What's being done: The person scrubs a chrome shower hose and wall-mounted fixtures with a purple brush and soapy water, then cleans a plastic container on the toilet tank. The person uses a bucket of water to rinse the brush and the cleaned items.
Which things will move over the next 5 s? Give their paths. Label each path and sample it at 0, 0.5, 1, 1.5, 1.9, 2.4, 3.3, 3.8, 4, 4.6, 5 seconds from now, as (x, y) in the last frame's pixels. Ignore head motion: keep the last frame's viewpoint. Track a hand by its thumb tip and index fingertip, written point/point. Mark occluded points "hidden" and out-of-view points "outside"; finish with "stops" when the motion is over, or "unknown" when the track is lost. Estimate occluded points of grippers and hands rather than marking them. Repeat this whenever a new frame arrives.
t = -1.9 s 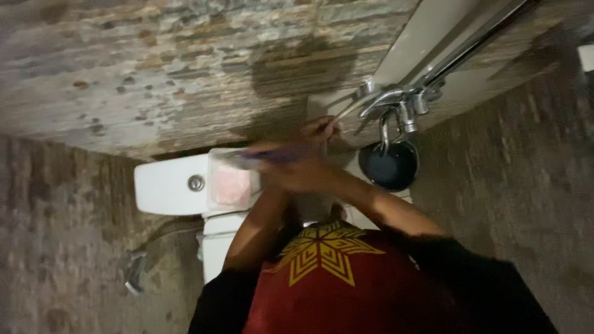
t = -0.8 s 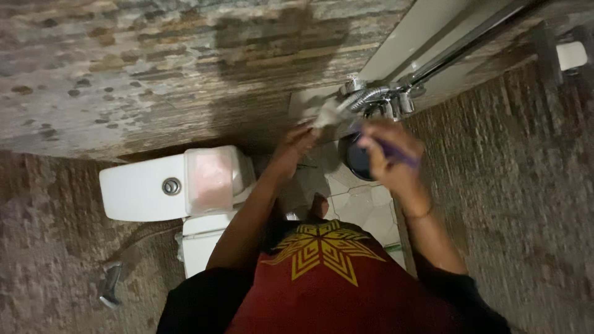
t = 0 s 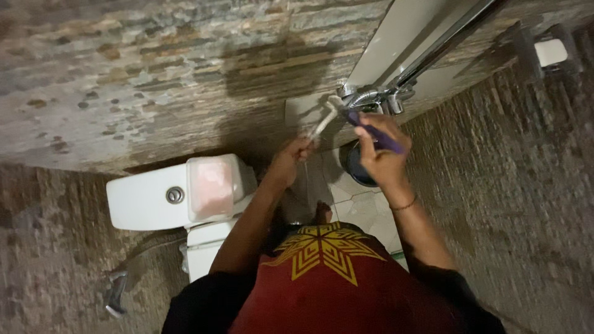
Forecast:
purple-handled brush: (365, 127) (336, 160) (344, 146) (355, 130) (343, 144) (352, 138) (337, 155) (347, 137) (326, 164) (341, 148) (333, 158)
chrome shower hose: (314, 135) (314, 136) (310, 137) (310, 132) (311, 134) (308, 140) (301, 141) (297, 145) (296, 145) stops
left hand: (307, 139)/(315, 143) (305, 138)/(307, 146) (303, 139)/(306, 146) (302, 137)/(306, 143) (302, 138)/(302, 139) (292, 139)/(296, 158) (291, 141)/(291, 156) (290, 146)/(287, 157) (287, 144)/(288, 153) (289, 144)/(290, 146) (287, 141)/(286, 148)
right hand: (357, 135)/(358, 127) (338, 160)/(333, 155) (340, 146)/(339, 140) (348, 134)/(351, 127) (339, 141)/(337, 138) (345, 139)/(344, 135) (343, 149)/(334, 148) (340, 141)/(345, 131) (324, 164)/(327, 155) (332, 145)/(340, 136) (326, 162)/(332, 153)

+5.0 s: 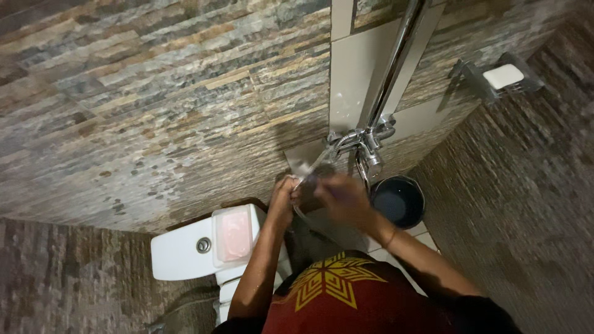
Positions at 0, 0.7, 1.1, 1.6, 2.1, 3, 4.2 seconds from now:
purple-handled brush: (327, 185) (330, 182) (327, 184) (345, 163) (362, 155) (325, 188) (337, 187)
left hand: (294, 179)/(295, 185) (296, 181)/(296, 184) (298, 179)/(294, 187) (298, 182)/(298, 188) (296, 178)/(300, 186) (294, 185)/(294, 191) (301, 191)/(302, 196)
right hand: (321, 189)/(325, 180) (323, 192)/(323, 188) (330, 196)/(325, 189) (330, 166)/(332, 166) (353, 159)/(356, 152) (330, 199)/(330, 194) (334, 192)/(331, 186)

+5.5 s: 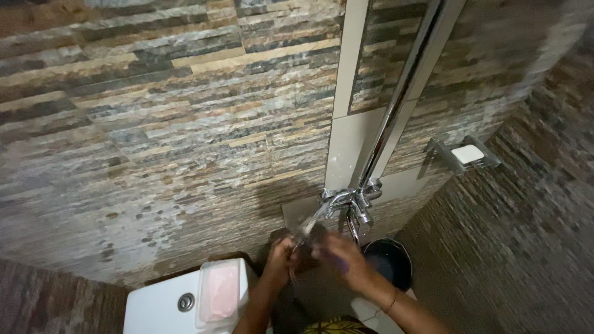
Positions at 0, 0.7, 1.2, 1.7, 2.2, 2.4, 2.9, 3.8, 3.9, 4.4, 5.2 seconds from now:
purple-handled brush: (327, 249) (330, 243) (338, 245) (340, 236) (325, 252) (342, 232) (322, 252) (338, 238) (328, 248) (339, 231) (341, 237)
chrome shower hose: (299, 241) (303, 240) (302, 239) (304, 238) (306, 228) (303, 234) (305, 226) (303, 229) (303, 229) stops
right hand: (318, 251)/(317, 246) (329, 247)/(324, 244) (329, 248)/(325, 239) (332, 238)/(332, 231) (329, 259)/(325, 251) (333, 235)/(332, 233) (322, 255)/(319, 249) (331, 238)/(328, 234) (325, 248)/(320, 244) (330, 236)/(330, 236) (334, 239)/(334, 234)

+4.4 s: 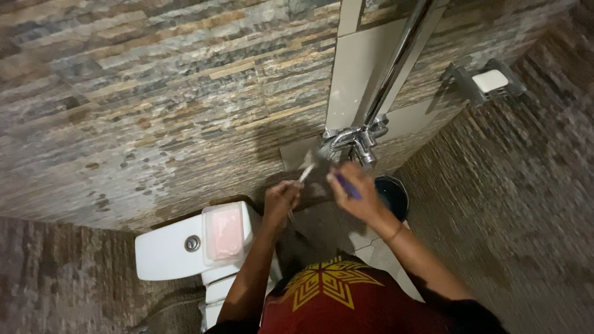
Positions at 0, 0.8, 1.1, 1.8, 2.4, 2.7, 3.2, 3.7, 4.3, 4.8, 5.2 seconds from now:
purple-handled brush: (337, 175) (340, 181) (340, 169) (330, 170) (338, 171) (337, 180) (328, 191) (329, 179) (323, 198) (342, 138) (329, 151)
left hand: (297, 184)/(302, 185) (300, 187)/(299, 187) (303, 190)/(299, 189) (304, 190)/(297, 188) (302, 188)/(299, 187) (297, 190)/(289, 175) (297, 188)/(286, 169) (297, 189)/(285, 169) (295, 187)/(284, 170) (303, 194)/(301, 189) (302, 191)/(297, 186)
right hand: (328, 181)/(328, 181) (332, 184)/(332, 179) (332, 176)/(334, 176) (323, 173)/(323, 167) (331, 170)/(333, 170) (327, 185)/(327, 181) (327, 187)/(320, 182) (325, 186)/(324, 178) (323, 200)/(320, 194) (329, 135)/(332, 138) (324, 153)/(325, 143)

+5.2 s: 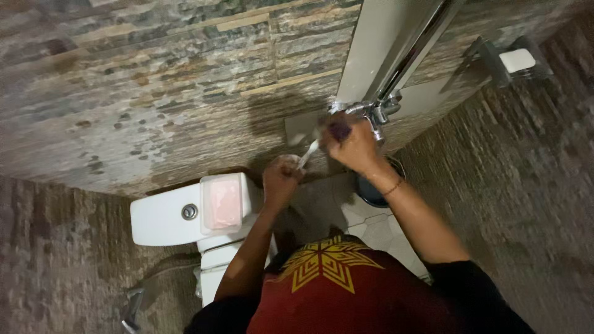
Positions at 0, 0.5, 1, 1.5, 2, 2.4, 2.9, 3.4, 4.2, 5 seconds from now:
purple-handled brush: (337, 130) (350, 141) (346, 155) (339, 163) (354, 139) (346, 147) (364, 122) (338, 96) (403, 140) (357, 149)
chrome shower hose: (304, 160) (305, 159) (307, 156) (304, 158) (306, 157) (306, 157) (309, 158) (301, 153) (304, 141) (301, 129)
left hand: (303, 170)/(298, 164) (302, 170)/(299, 167) (302, 168)/(299, 165) (301, 167)/(299, 162) (302, 169)/(302, 165) (301, 169)/(301, 165) (304, 171)/(302, 171) (295, 165)/(295, 164) (295, 148)/(297, 155) (293, 133)/(299, 142)
right hand: (331, 131)/(333, 121) (339, 140)/(340, 139) (336, 152)/(335, 149) (331, 164)/(333, 168) (345, 140)/(345, 145) (341, 146)/(342, 150) (348, 119)/(354, 117) (335, 106)/(343, 101) (396, 137)/(403, 138) (349, 146)/(356, 148)

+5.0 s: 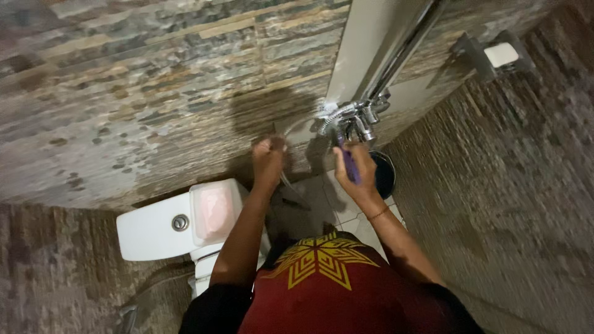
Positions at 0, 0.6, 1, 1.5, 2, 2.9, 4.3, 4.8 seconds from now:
purple-handled brush: (344, 151) (320, 152) (325, 149) (362, 114) (328, 151) (340, 141) (331, 151) (311, 166)
chrome shower hose: (288, 133) (289, 142) (290, 139) (291, 142) (287, 146) (290, 148) (282, 152) (277, 156)
left hand: (281, 137)/(286, 145) (286, 143)/(279, 152) (284, 145)/(289, 151) (283, 151)/(286, 148) (284, 150)/(288, 153) (283, 155)/(288, 159) (274, 158)/(279, 165) (272, 159)/(276, 164)
right hand: (336, 148)/(343, 151) (316, 150)/(319, 145) (321, 150)/(323, 147) (350, 117)/(352, 120) (324, 147)/(327, 144) (328, 142)/(331, 144) (320, 154)/(325, 149) (306, 170)/(312, 160)

